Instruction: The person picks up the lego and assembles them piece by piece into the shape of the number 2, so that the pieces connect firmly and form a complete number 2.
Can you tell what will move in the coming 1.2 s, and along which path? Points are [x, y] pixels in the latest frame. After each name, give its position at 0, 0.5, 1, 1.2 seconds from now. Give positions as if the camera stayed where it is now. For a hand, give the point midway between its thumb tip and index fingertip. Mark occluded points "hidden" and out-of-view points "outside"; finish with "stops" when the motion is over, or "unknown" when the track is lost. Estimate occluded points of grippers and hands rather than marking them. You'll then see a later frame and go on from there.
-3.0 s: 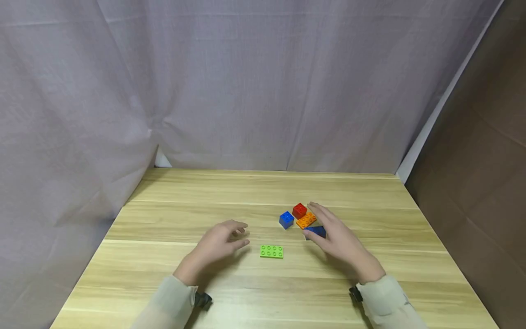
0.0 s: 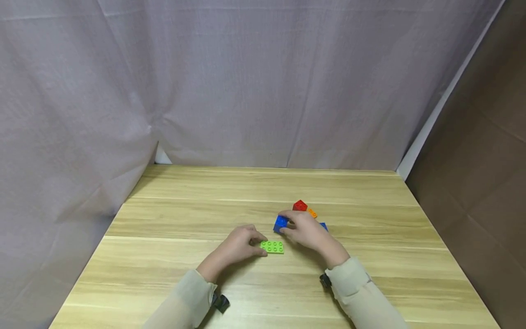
small blue square lego brick: [280, 224] [273, 234] [270, 238] [268, 241]
right hand: [288, 221] [280, 232] [276, 237] [274, 239]

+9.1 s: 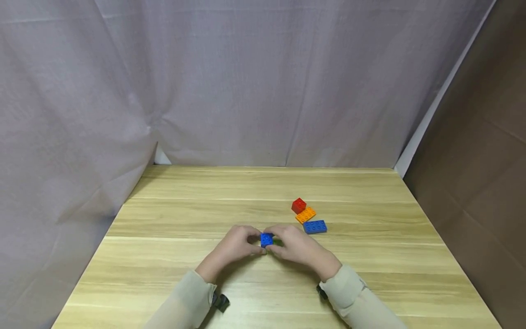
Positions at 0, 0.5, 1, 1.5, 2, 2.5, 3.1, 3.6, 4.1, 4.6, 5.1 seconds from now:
right hand: [273, 240] [273, 240] [274, 240] [277, 240] [290, 227] [304, 217] [315, 221] [321, 226] stops

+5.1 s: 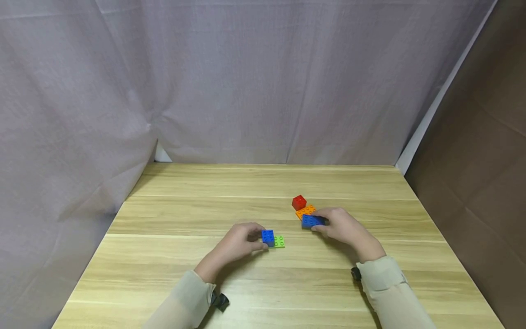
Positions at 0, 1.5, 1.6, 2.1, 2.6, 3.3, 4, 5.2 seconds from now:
flat blue rectangular lego plate: [312, 221] [301, 221] [300, 222] [293, 225] [282, 228] [278, 232] stops
right hand: [320, 221] [309, 223] [307, 223] [301, 226] [290, 230] [286, 232] [282, 233] [281, 234]

